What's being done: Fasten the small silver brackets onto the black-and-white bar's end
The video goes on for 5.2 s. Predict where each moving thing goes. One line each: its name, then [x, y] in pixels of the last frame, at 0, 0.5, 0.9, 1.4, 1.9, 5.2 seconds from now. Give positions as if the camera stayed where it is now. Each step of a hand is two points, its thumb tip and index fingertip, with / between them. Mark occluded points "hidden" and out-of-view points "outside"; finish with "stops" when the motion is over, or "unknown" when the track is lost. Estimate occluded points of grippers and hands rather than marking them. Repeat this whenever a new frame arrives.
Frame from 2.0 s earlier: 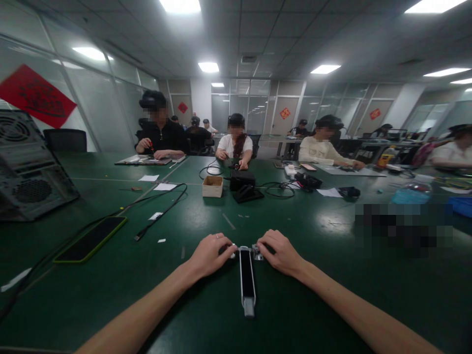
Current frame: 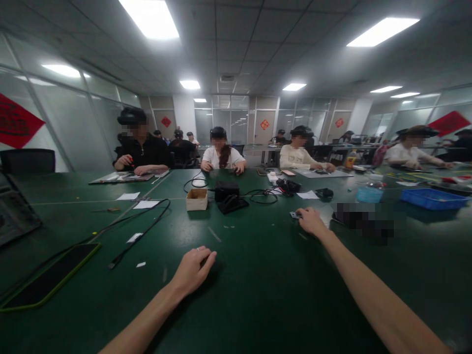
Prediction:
small silver bracket: [294, 214] [289, 204] [296, 201] [293, 203] [284, 206] [299, 198]
right hand: [301, 218]/[297, 213] [305, 215]/[298, 210] [303, 216]/[298, 210] [305, 215]/[298, 208] [305, 217]/[300, 208] [303, 210]/[314, 211]

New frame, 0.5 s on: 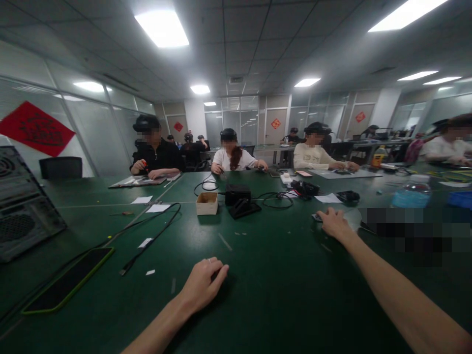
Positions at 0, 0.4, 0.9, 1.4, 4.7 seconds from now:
small silver bracket: [316, 218] [327, 215] [324, 219] [311, 222] [333, 212]
right hand: [327, 221]/[318, 215] [325, 222]/[318, 215] [326, 221]/[318, 213] [327, 224]/[320, 213] [324, 216]/[337, 217]

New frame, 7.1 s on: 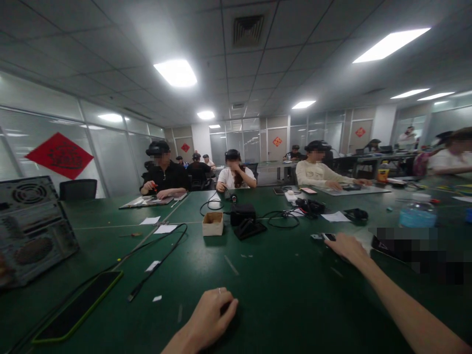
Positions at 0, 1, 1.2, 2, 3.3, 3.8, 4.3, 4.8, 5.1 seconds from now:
black-and-white bar: [336, 242] [333, 244] [333, 244] [333, 245] [335, 245] [334, 244] [331, 244] [344, 252] [339, 253]
small silver bracket: [316, 237] [316, 237] [316, 237] [316, 237] [313, 242] [306, 240] stops
left hand: [235, 301]/[231, 318] [236, 301]/[232, 318] [237, 300]/[233, 316] [265, 280]/[263, 270] [311, 243]/[311, 241] [257, 262]/[260, 259] [219, 274]/[222, 271] stops

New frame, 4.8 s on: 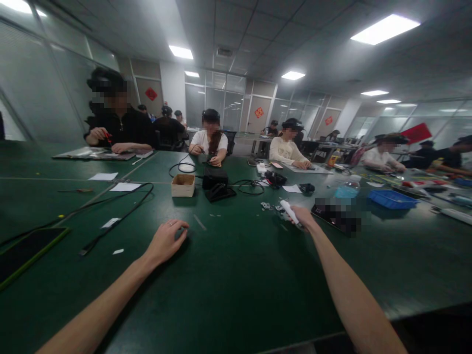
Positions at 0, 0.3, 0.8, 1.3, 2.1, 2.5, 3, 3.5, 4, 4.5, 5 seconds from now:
black-and-white bar: [291, 213] [287, 214] [234, 233] [213, 261] [208, 264] [208, 264] [208, 264] [203, 265] stops
left hand: [186, 231]/[189, 230] [186, 231]/[189, 229] [202, 241]/[203, 227] [201, 241]/[210, 239] stops
right hand: [290, 207]/[287, 214] [287, 209]/[285, 217] [234, 234]/[239, 234] [296, 205]/[301, 201] [342, 216]/[359, 216] [344, 215]/[357, 217] [361, 219]/[371, 218] [277, 213]/[284, 205] [275, 201]/[287, 199] [275, 195]/[284, 196] [270, 195]/[274, 195]

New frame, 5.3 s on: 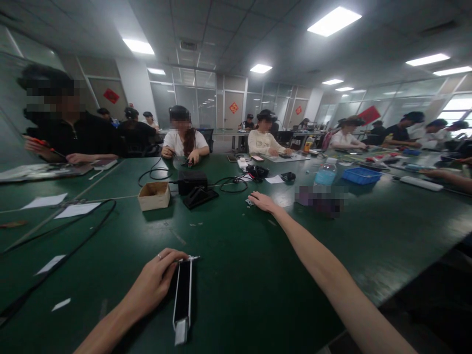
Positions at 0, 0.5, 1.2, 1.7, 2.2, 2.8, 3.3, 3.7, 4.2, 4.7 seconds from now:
small silver bracket: [250, 202] [238, 213] [230, 225] stops
small silver bracket: hidden hidden [238, 226] [240, 228] [241, 230] [243, 214] stops
right hand: [248, 198]/[250, 194] [233, 214]/[234, 206] [240, 224]/[236, 223] [245, 230]/[242, 223] [246, 222]/[247, 221] [248, 214]/[248, 215] [255, 221]/[253, 221] [255, 224]/[254, 226] [254, 230]/[259, 234] [222, 238]/[218, 237]

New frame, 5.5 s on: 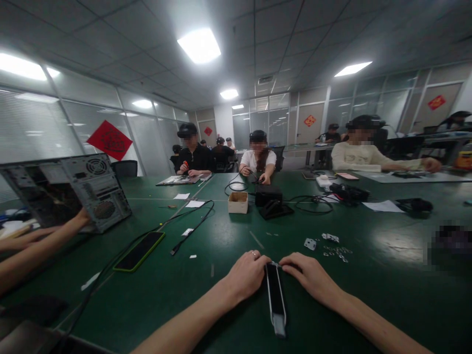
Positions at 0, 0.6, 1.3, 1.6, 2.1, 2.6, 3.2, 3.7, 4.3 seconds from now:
right hand: [284, 266]/[278, 267] [284, 269]/[282, 267] [287, 270]/[285, 268] [287, 273]/[284, 267] [348, 245]/[342, 243] [351, 245]/[349, 246] [356, 246]/[355, 245] [335, 238]/[329, 240] [295, 258]/[291, 259]

